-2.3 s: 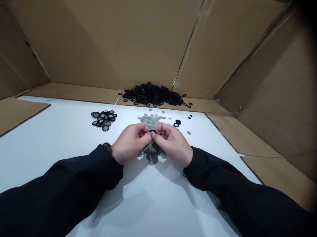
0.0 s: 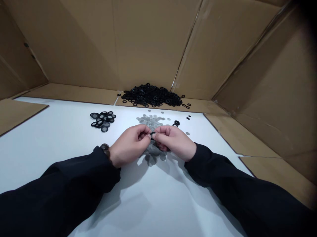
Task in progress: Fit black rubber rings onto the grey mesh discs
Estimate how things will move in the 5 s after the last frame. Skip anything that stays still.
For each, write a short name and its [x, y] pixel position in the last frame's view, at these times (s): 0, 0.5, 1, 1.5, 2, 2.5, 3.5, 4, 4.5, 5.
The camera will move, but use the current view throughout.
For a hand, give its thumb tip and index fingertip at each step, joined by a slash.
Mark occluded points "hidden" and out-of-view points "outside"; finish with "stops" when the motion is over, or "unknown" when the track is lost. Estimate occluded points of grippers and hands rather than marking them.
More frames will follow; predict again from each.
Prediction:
left hand: [153, 137]/[153, 139] [152, 137]/[151, 140] [151, 134]/[151, 137] [150, 133]/[150, 135] [150, 136]/[150, 139] [150, 132]/[149, 134] [154, 133]/[152, 137] [154, 131]/[152, 134] stops
right hand: [152, 136]/[156, 139] [150, 137]/[155, 138] [154, 131]/[157, 134] [150, 133]/[154, 135] [152, 136]/[154, 137] [150, 134]/[153, 132] [153, 131]/[154, 134] stops

